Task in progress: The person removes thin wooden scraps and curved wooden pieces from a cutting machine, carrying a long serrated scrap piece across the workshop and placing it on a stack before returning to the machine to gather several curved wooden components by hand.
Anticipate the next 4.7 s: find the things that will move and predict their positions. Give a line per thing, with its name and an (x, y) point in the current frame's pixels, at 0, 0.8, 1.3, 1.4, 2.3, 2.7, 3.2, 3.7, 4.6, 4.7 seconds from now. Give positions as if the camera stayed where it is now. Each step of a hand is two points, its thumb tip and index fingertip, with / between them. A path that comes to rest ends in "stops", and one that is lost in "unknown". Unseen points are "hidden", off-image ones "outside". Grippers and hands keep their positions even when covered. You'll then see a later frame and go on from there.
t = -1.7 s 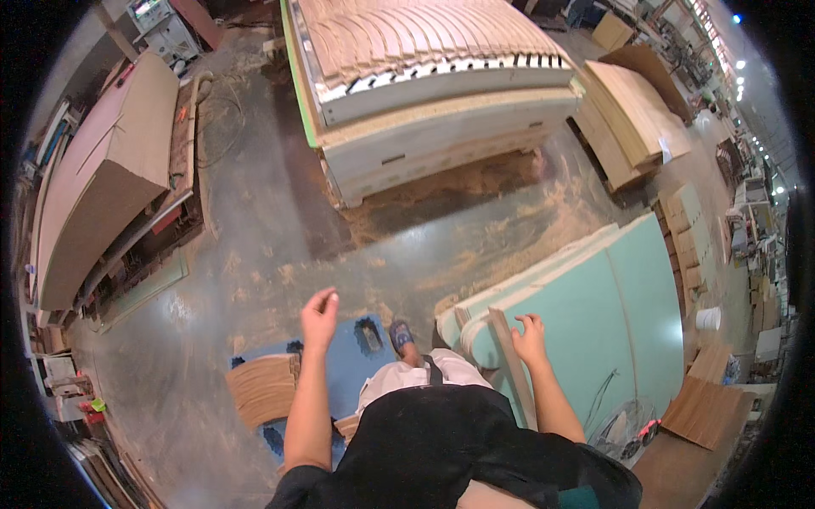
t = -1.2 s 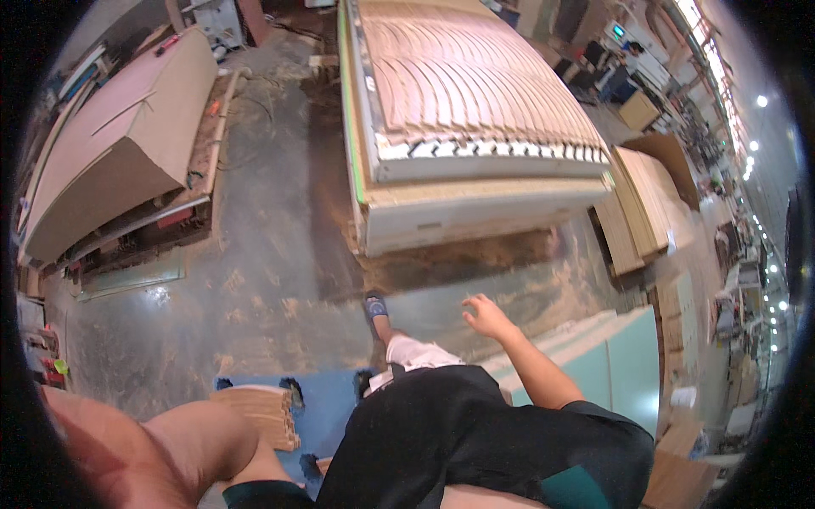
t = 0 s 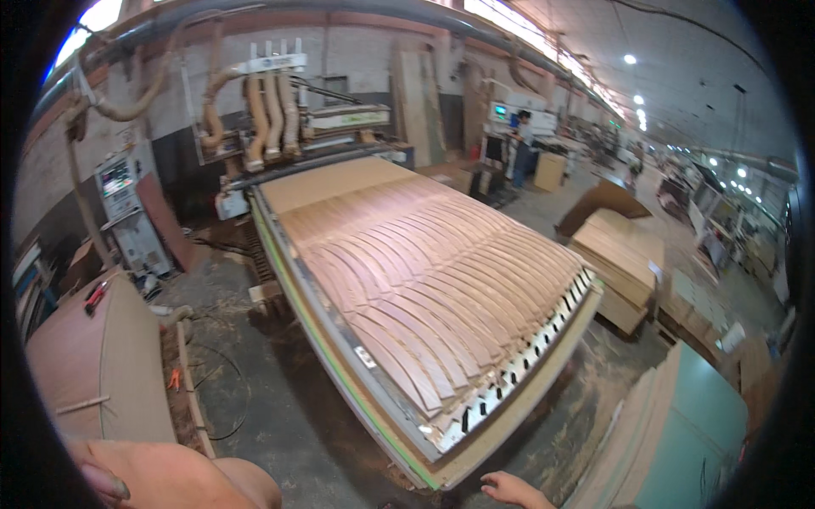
long serrated wooden strip: (478, 396) (478, 396) (478, 396) (478, 396) (497, 389) (517, 381) (528, 388) (538, 416) (434, 442) (434, 438)
left hand: (298, 468)/(249, 420) (584, 338)/(579, 314) (505, 389)/(482, 378) (503, 390)/(482, 382) (499, 399)/(493, 392) (514, 403)/(511, 399) (528, 425)/(523, 423) (534, 446)/(531, 443) (497, 508)/outside (495, 505)/outside
right hand: (485, 490)/(485, 481) (573, 450)/(572, 443) (572, 405)/(567, 399) (572, 400)/(566, 394) (555, 313)/(552, 311) (558, 314)/(553, 308) (560, 306)/(557, 304) (557, 312)/(555, 310) (535, 342)/(531, 336) (533, 345)/(529, 338)

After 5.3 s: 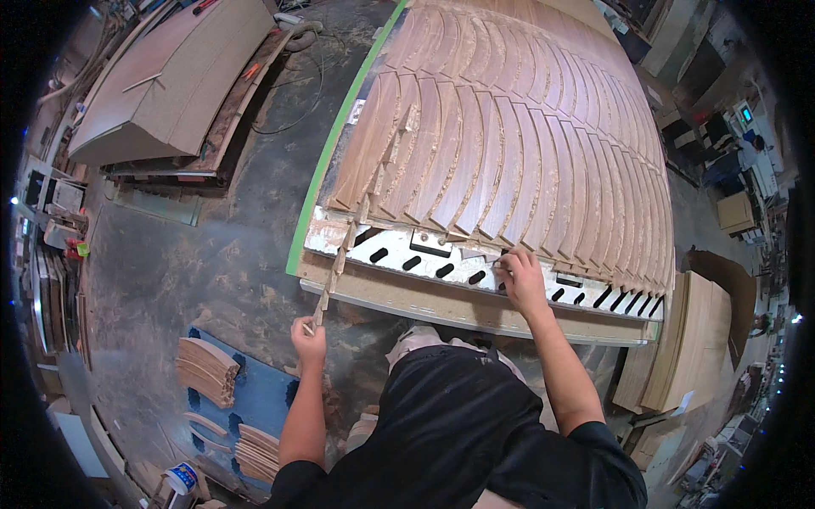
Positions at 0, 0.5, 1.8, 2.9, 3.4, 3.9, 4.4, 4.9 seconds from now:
long serrated wooden strip: (355, 225) (297, 222) (313, 185) (335, 179) (313, 193) (292, 201) stops
bunch of small wood scraps: (481, 253) (481, 253) (452, 233) (363, 271) (354, 271) (342, 283) (343, 289) (343, 290)
short wooden stick: hidden hidden hidden hidden (378, 254) (401, 150) (401, 148) (403, 143)
left hand: (316, 328)/(311, 320) (312, 328)/(310, 323) (315, 315)/(312, 307) (375, 268)/(363, 262) (369, 267)/(356, 258) (361, 279)/(347, 267) (361, 289)/(346, 275) (361, 289)/(346, 274)
right hand: (503, 271)/(505, 261) (507, 281)/(497, 270) (461, 252)/(457, 236) (370, 290)/(363, 267) (377, 259)/(372, 257) (405, 155)/(405, 150) (405, 151)/(406, 150) (405, 147)/(408, 147)

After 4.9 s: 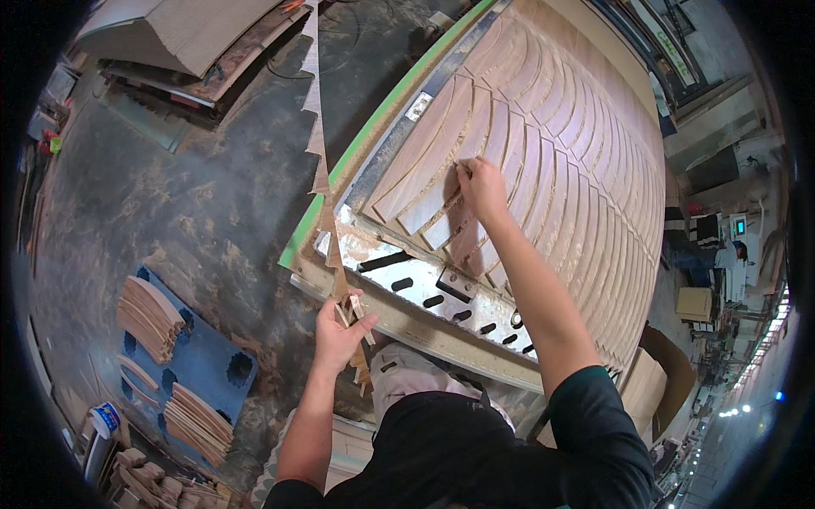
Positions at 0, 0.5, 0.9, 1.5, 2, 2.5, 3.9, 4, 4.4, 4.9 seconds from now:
long serrated wooden strip: (322, 188) (320, 189) (324, 203) (313, 203) (296, 213) (288, 221) (319, 221) (352, 208) (521, 242) (594, 318)
bunch of small wood scraps: (350, 309) (348, 319) (349, 330) (343, 335) (333, 342) (326, 345) (339, 325) (358, 321) (472, 330) (546, 396)
short wooden stick: (460, 164) (454, 170) (466, 163) (451, 168) (457, 159) (452, 171) (462, 290) (496, 297) (599, 353) (599, 350)
left hand: (375, 317)/(360, 294) (373, 325)/(357, 302) (373, 333)/(356, 311) (367, 340)/(350, 317) (356, 348)/(338, 327) (350, 348)/(332, 328) (364, 329)/(349, 304) (381, 321)/(366, 295) (486, 342)/(479, 318) (548, 404)/(547, 385)
right hand: (461, 170)/(462, 170) (458, 174)/(460, 170) (463, 171)/(464, 168) (458, 171)/(458, 167) (460, 164)/(459, 159) (459, 172)/(458, 166) (478, 292)/(461, 293) (510, 301)/(497, 297) (602, 351)/(598, 335) (592, 362)/(596, 357)

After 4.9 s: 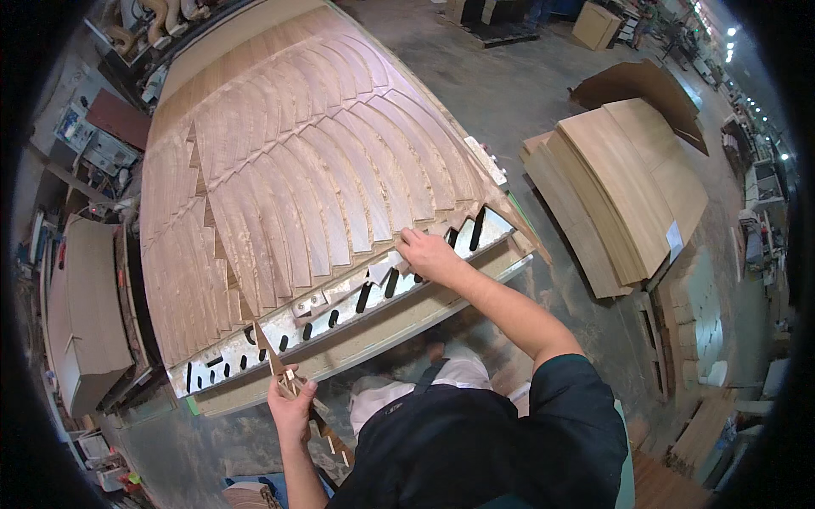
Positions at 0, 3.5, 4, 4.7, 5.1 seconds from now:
long serrated wooden strip: (237, 295) (744, 395) (755, 401) hidden hidden
bunch of small wood scraps: (290, 382) (734, 367) (745, 384) (745, 413) (741, 417)
left hand: (314, 382)/(294, 368) (730, 371)/(733, 367) (740, 392)/(743, 386) (740, 418)/(745, 414) (737, 422)/(744, 416)

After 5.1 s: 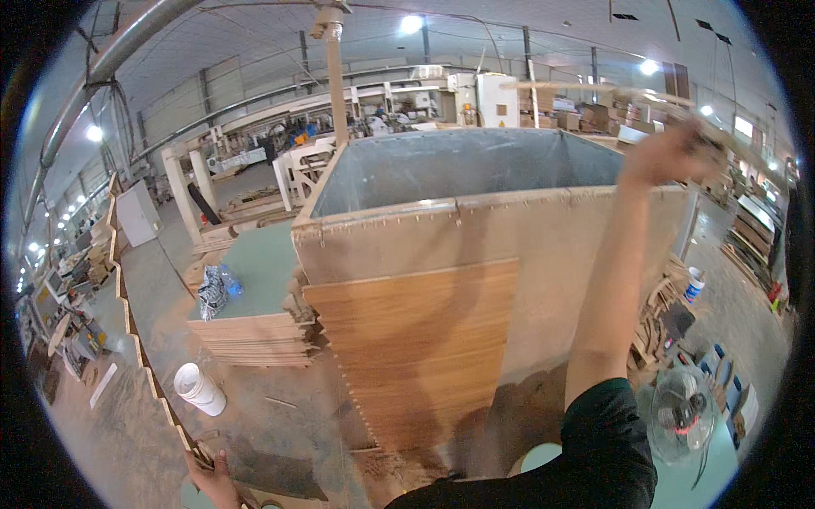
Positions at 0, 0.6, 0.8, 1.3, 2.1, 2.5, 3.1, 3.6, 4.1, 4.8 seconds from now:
long serrated wooden strip: (138, 346) (138, 184) (236, 140) hidden hidden hidden hidden hidden hidden hidden
left hand: (217, 456)/(191, 443) (137, 361)/(118, 343) (196, 212)/(191, 194) (620, 423)/(633, 409) unknown
right hand: (684, 113)/(710, 132) (559, 242)/(562, 219) (625, 330)/(630, 310) outside unknown

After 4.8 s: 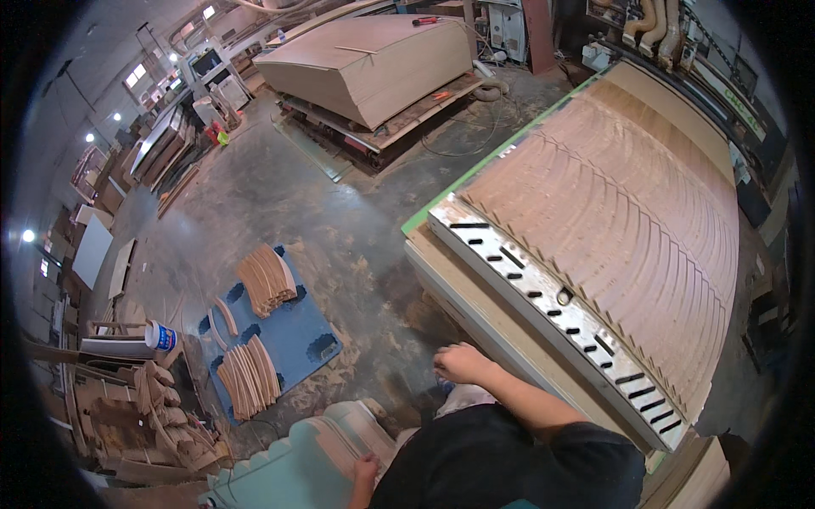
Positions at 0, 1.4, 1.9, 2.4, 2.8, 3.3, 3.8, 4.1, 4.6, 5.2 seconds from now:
curved wooden slat: (507, 165) (507, 165) (507, 165) (522, 168) (535, 180) (526, 153) (544, 157) (564, 146) (569, 147) (575, 144)
left hand: (374, 455)/(371, 451) (349, 181)/(352, 182) (389, 157)/(392, 159) (375, 174)/(376, 176) (393, 158)/(395, 160) (393, 165)/(395, 167) (396, 154)/(398, 157) (414, 142)/(416, 144) (476, 109)/(481, 111) (561, 117)/(572, 119)
right hand: (437, 372)/(441, 366) (461, 172)/(466, 176) (492, 213)/(499, 223) (492, 210)/(508, 224) (506, 216)/(521, 236) (500, 195)/(515, 194) (509, 185)/(522, 200) (532, 167)/(546, 178) (528, 178)/(540, 188) (468, 164)/(480, 167)

